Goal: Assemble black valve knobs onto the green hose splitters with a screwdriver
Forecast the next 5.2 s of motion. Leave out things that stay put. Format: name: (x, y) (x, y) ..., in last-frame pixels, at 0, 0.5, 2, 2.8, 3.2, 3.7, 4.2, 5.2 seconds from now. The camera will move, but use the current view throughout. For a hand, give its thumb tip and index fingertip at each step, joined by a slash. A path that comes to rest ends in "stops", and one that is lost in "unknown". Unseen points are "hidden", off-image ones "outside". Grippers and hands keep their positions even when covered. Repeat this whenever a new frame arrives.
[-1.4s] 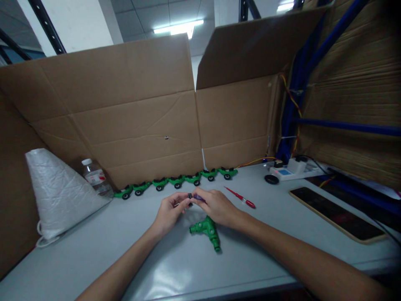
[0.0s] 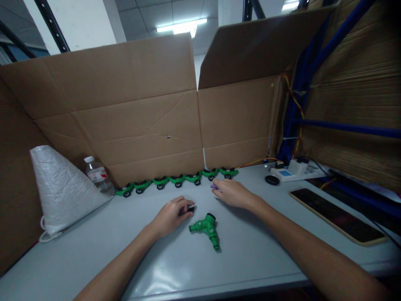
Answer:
green hose splitter: (207, 228) (209, 226) (198, 222) (188, 204) (187, 202) (179, 197) stops
blue and red handled screwdriver: (216, 188) (233, 204) (235, 210) stops
red tester screwdriver: (244, 200) (244, 200) (244, 200) (244, 200) (244, 200) (244, 200) (226, 196) (194, 191)
round black valve cap: (211, 217) (211, 216) (206, 217) (195, 201) (192, 196) (178, 186) (184, 189) (187, 193)
small white washer: hidden hidden hidden (195, 201) (192, 196) hidden hidden (188, 192)
left hand: (193, 213)/(196, 207) (208, 235)/(207, 216) (200, 235)/(201, 219) (193, 209)/(193, 199) (191, 205)/(189, 196) (181, 191)/(179, 190) (185, 195)/(181, 190) (187, 199)/(185, 192)
right hand: (214, 190)/(216, 189) (217, 186)/(218, 182) (206, 190)/(211, 191) (201, 189)/(203, 191) (218, 179)/(221, 180) (229, 188)/(232, 186) (225, 177)/(226, 176) (201, 196)/(198, 196)

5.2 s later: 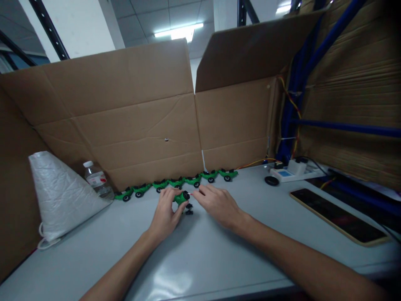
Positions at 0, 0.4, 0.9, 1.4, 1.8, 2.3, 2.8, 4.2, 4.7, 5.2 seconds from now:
green hose splitter: (181, 200) (183, 202) (186, 202) (188, 205) (189, 209) (188, 211) (183, 203) (183, 203) (186, 205) (187, 207)
red tester screwdriver: (193, 194) (193, 198) (198, 196) (205, 202) (205, 203) (206, 198) hidden (252, 209) (245, 206) (245, 206)
round black valve cap: (186, 196) (188, 199) (191, 200) (194, 204) (196, 206) (194, 204) (188, 196) (186, 196) (189, 198) (194, 203)
small white washer: (187, 195) (189, 198) hidden hidden hidden (197, 200) (216, 198) (213, 196) (213, 196) hidden
left hand: (186, 203)/(184, 195) (187, 206)/(187, 199) (189, 207)/(191, 197) (192, 213)/(195, 202) (194, 213)/(196, 204) (193, 209)/(196, 203) (187, 202)/(186, 194) (189, 204)/(184, 195) (190, 206)/(188, 197) (193, 213)/(189, 204)
right hand: (200, 199)/(197, 199) (201, 199)/(198, 201) (202, 195)/(198, 198) (197, 205)/(205, 206) (198, 207)/(210, 211) (198, 200)/(213, 206) (215, 195)/(226, 201) (234, 190)/(233, 191) (224, 187)/(227, 184) (194, 203)/(197, 204)

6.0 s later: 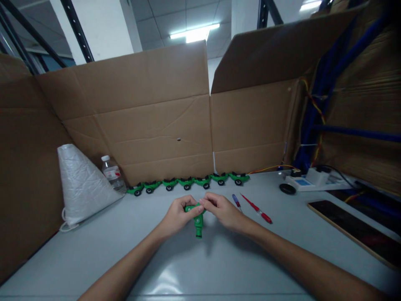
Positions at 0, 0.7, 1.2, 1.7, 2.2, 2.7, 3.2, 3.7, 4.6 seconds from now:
green hose splitter: (197, 214) (194, 217) (196, 211) (195, 206) (193, 201) (192, 198) (189, 194) (184, 197) (187, 197)
round black valve cap: (203, 203) (200, 205) (202, 204) (206, 201) (204, 199) (203, 197) (207, 194) (216, 210) (215, 212)
left hand: (204, 207)/(199, 212) (199, 203)/(197, 215) (204, 210)/(200, 206) (206, 211)/(200, 205) (201, 199)/(196, 203) (198, 199)/(195, 203) (192, 193)/(194, 197) (185, 188)/(186, 196) (188, 189)/(190, 201)
right hand: (200, 201)/(208, 209) (202, 207)/(201, 206) (202, 202)/(205, 205) (201, 200)/(204, 199) (202, 198)/(203, 201) (201, 198)/(202, 198) (206, 200)/(201, 193) (214, 214)/(214, 208) (240, 185)/(240, 182)

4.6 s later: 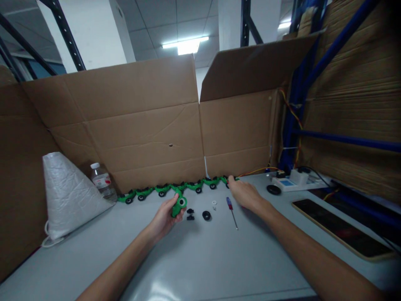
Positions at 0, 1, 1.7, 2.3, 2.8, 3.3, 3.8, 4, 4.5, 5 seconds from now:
left hand: (180, 195)/(182, 207) (184, 199)/(185, 196) (184, 199)/(185, 200) (184, 200)/(185, 201) (186, 201)/(186, 204) (188, 200)/(188, 204) (186, 199)/(187, 200) (186, 199)/(187, 201) stops
right hand: (231, 189)/(231, 186) (200, 202)/(200, 205) (199, 203)/(199, 205) (202, 207)/(199, 207) (202, 210)/(198, 211) (203, 211)/(197, 211) (201, 204)/(199, 207) (202, 206)/(199, 209) (200, 205)/(199, 208) (198, 205)/(199, 207)

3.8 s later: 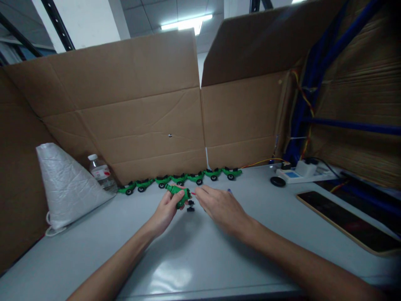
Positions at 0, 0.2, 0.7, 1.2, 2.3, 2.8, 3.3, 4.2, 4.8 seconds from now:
left hand: (184, 191)/(186, 192) (184, 191)/(185, 194) (183, 190)/(183, 191) (182, 191)/(183, 194) (185, 191)/(187, 186) (184, 195)/(187, 196) (181, 194)/(184, 201) (182, 197)/(184, 201) (184, 195)/(188, 189)

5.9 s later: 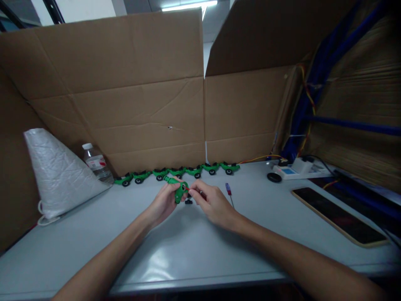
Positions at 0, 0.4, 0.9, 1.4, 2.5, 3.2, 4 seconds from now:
green hose splitter: (179, 189) (179, 190) (179, 195) (172, 185) (187, 202) (203, 215) (200, 218)
red tester screwdriver: (192, 191) (192, 193) (200, 200) (206, 189) hidden (251, 196) hidden
wide white sealing ring: (185, 188) (185, 190) (182, 195) (193, 187) (216, 188) (216, 188) hidden
left hand: (182, 184)/(182, 188) (182, 182)/(183, 191) (183, 187)/(183, 196) (184, 182)/(181, 186) (196, 203)/(189, 208) (203, 216)/(207, 209) (179, 189)/(182, 187)
right hand: (191, 192)/(189, 199) (191, 194)/(188, 199) (191, 201)/(190, 204) (196, 188)/(205, 196) (227, 171)/(227, 174) (234, 180)/(235, 180) (215, 190)/(214, 189)

